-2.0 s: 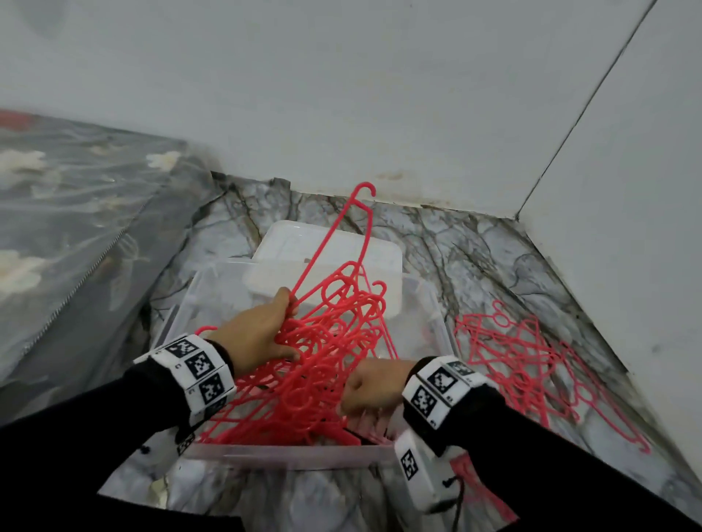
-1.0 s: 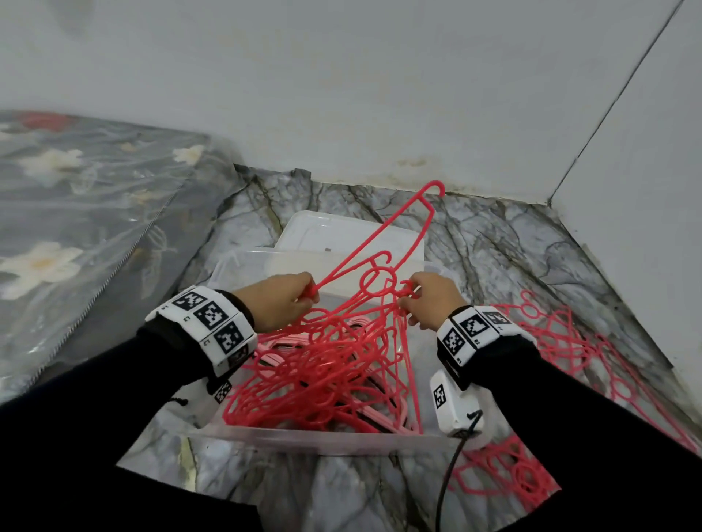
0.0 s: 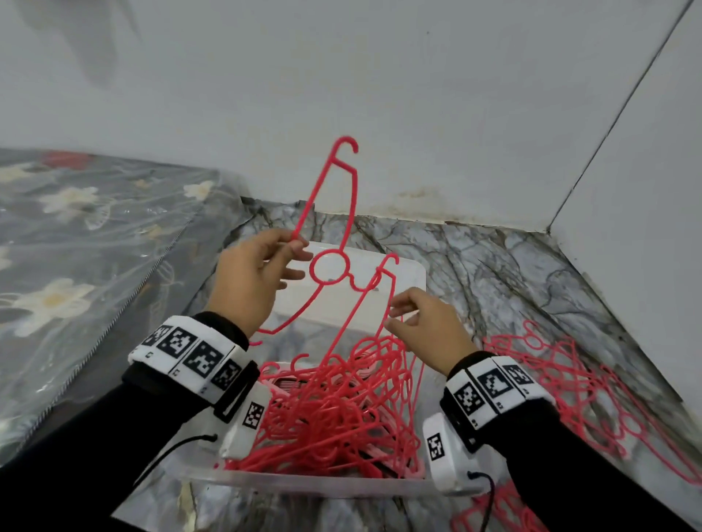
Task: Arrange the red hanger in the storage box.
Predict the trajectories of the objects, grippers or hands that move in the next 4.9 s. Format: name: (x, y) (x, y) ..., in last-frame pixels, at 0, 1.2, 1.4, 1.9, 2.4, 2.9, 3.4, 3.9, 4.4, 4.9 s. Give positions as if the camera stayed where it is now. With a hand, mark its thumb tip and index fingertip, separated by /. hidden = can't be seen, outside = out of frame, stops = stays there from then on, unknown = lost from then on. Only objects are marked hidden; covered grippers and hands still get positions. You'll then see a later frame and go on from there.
red plastic hanger (stacked into a bunch): (316, 247) (312, 268) (315, 266) (297, 247) (315, 250) (343, 255) (354, 307) (316, 285) (311, 282) (319, 271)
red plastic hanger: hidden hidden hidden hidden hidden hidden (377, 421) (377, 421) (377, 421) (416, 387)
left hand: (294, 241)/(305, 243) (293, 250)/(301, 255) (297, 247)/(305, 252) (279, 236)/(288, 236) (298, 247)/(304, 246) (315, 249)/(302, 238) (345, 291)/(339, 294) (303, 262)/(286, 279) (296, 260)/(279, 277) (305, 251)/(289, 267)
right hand: (385, 316)/(389, 302) (381, 307)/(382, 303) (381, 309)/(380, 304) (384, 329)/(389, 300) (374, 358)/(368, 301) (383, 275)/(372, 280) (383, 297)/(374, 301) (411, 348)/(425, 356) (389, 407)/(398, 421) (432, 364)/(437, 370)

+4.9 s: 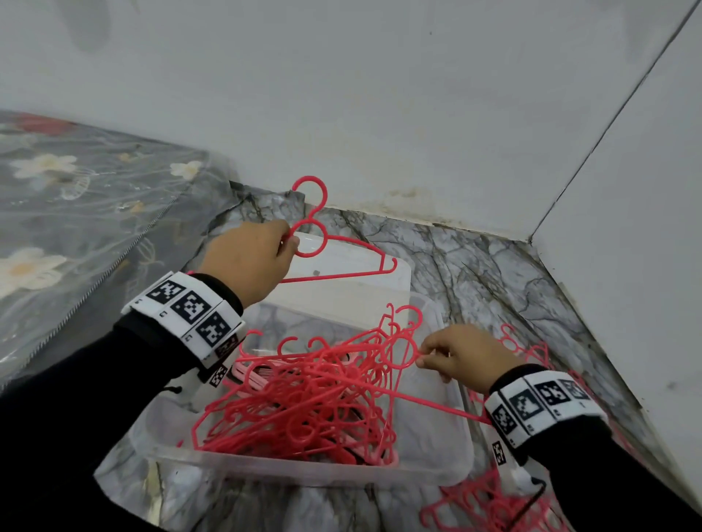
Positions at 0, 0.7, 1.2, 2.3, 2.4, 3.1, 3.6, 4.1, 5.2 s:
red plastic hanger (stacked into a bunch): (309, 255) (295, 255) (300, 266) (303, 281) (300, 281) (301, 286) (315, 281) (350, 299) (291, 256)
red plastic hanger: (400, 373) (392, 321) (352, 329) (340, 349) (355, 342) (351, 393) (359, 322) (355, 297) hidden
left hand: (297, 233)/(279, 248) (281, 232)/(269, 246) (291, 240)/(278, 247) (290, 253)/(281, 262) (288, 251)/(278, 261) (293, 256)/(282, 263) (303, 254)/(310, 275) (350, 284)/(329, 297) (276, 230)/(258, 251)
right hand: (414, 355)/(419, 362) (412, 300)/(410, 296) (378, 306)/(363, 301) (348, 333)/(351, 338) (368, 318)/(371, 326) (340, 356)/(346, 359) (377, 288)/(365, 291) (371, 271)/(363, 269) (357, 310)/(350, 314)

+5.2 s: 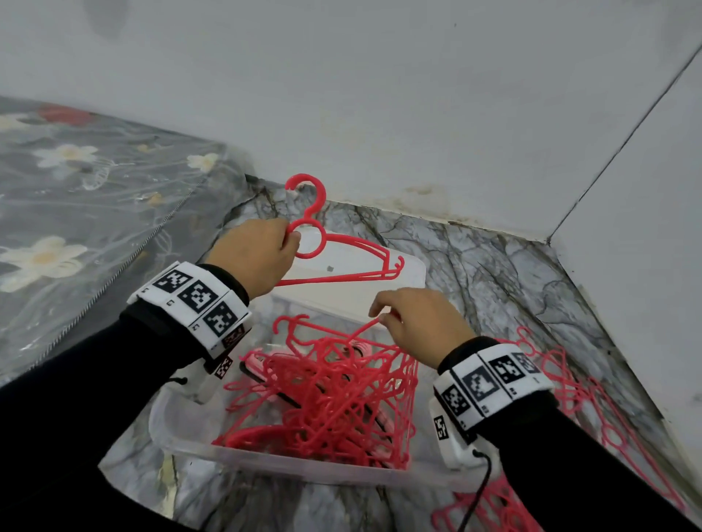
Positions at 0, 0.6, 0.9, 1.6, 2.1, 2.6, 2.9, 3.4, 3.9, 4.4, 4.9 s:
red plastic hanger (stacked into a bunch): (313, 252) (333, 284) (322, 283) (347, 291) (362, 299) (351, 286) (347, 287) (327, 258) (300, 227) stops
red plastic hanger: (349, 349) (359, 352) (368, 342) (374, 331) (384, 322) (388, 344) (377, 359) (333, 351) (390, 294) (382, 323) (394, 277)
left hand: (298, 226)/(280, 246) (312, 323)/(310, 281) (294, 314)/(294, 277) (316, 325)/(325, 300) (348, 333)/(355, 306) (332, 324)/(322, 292) (338, 301)/(325, 285) (310, 238)/(293, 258) (282, 206)/(270, 229) (288, 213)/(275, 237) (287, 207)/(277, 231)
right hand: (378, 310)/(371, 313) (391, 310)/(380, 318) (401, 305)/(393, 311) (413, 301)/(411, 307) (406, 302)/(421, 305) (421, 313)/(437, 315) (397, 333)/(412, 334) (353, 310)/(368, 313) (438, 263)/(434, 270) (425, 287)/(418, 294) (449, 261)/(433, 269)

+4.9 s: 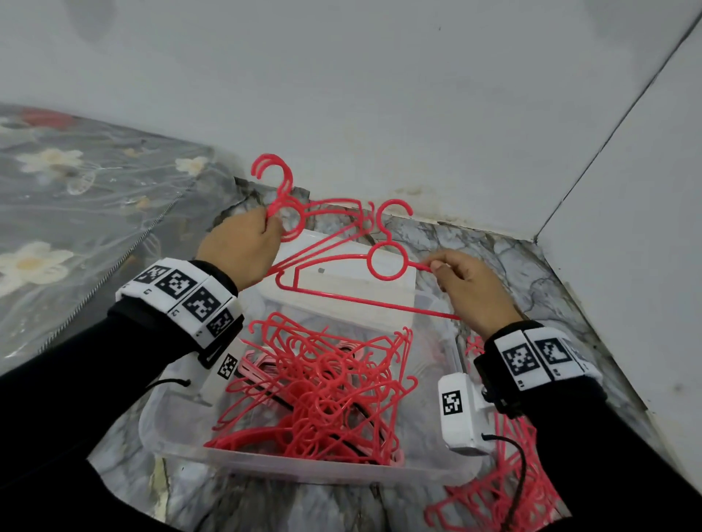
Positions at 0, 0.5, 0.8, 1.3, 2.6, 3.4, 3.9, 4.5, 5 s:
red plastic hanger (stacked into a bunch): (293, 230) (291, 209) (350, 254) (359, 281) (308, 271) stops
red plastic hanger: (382, 276) (380, 267) (385, 271) (363, 285) hidden hidden hidden hidden hidden
left hand: (275, 209)/(265, 233) (286, 202)/(273, 225) (350, 256)/(334, 276) (345, 266)/(334, 286) (291, 244)/(275, 263) stops
right hand: (435, 260)/(420, 267) (392, 288)/(378, 283) (348, 294)/(343, 297) (377, 278)/(374, 284) (332, 387)/(336, 400) (365, 374)/(361, 365) (349, 350)/(347, 349) (337, 378)/(346, 355) (360, 377)/(355, 343)

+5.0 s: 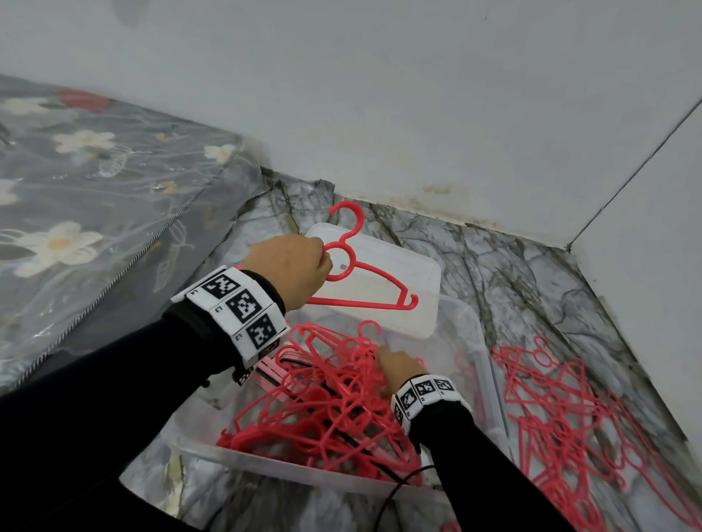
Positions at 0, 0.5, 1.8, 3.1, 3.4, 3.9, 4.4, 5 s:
red plastic hanger (stacked into a bunch): (338, 275) (343, 279) (342, 276) (349, 267) (370, 289) (368, 296) (333, 245) (350, 249)
red plastic hanger: hidden hidden (356, 385) (377, 335) (385, 328) (375, 327) (382, 327) (375, 329)
left hand: (327, 244)/(307, 261) (330, 247)/(312, 261) (328, 248)/(309, 265) (347, 256)/(319, 265) (383, 276)/(341, 287) (360, 268)/(338, 276) (319, 220)/(308, 238) (344, 220)/(325, 226)
right hand: (382, 382)/(378, 347) (383, 350)/(379, 345) (379, 366)/(379, 357) (409, 287)/(404, 282) (410, 271)/(402, 265) (439, 248)/(436, 246) (410, 313)/(414, 302) (403, 305)/(390, 305)

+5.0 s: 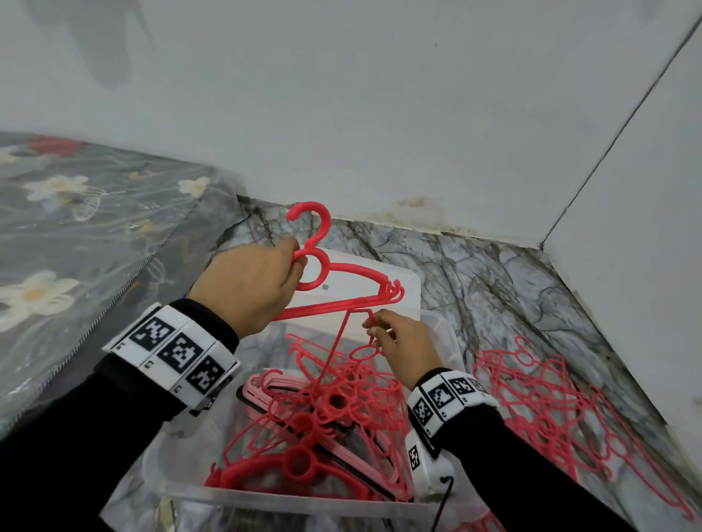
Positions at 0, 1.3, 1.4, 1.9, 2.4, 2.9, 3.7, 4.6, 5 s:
red plastic hanger (stacked into a bunch): (315, 281) (297, 248) (296, 251) (302, 263) (347, 293) (334, 278) (356, 307) (334, 291) (332, 269)
red plastic hanger: (351, 351) (365, 353) (352, 352) (375, 316) (346, 308) (346, 281) (368, 311) hidden hidden
red plastic hanger: hidden hidden hidden hidden hidden hidden hidden (342, 397) (348, 342)
left hand: (306, 255)/(289, 262) (279, 228)/(269, 241) (281, 232)/(269, 244) (314, 263)/(280, 260) (339, 276)/(322, 286) (332, 255)/(313, 270) (357, 305)/(330, 299) (329, 286)/(310, 282) (326, 267)/(306, 265)
right hand: (376, 325)/(363, 326) (403, 331)/(391, 333) (390, 337)/(378, 337) (406, 280)/(388, 271) (410, 276)/(409, 271) (371, 301)/(371, 303) (380, 300)/(380, 297) (361, 402)/(359, 397) (376, 325)/(371, 311)

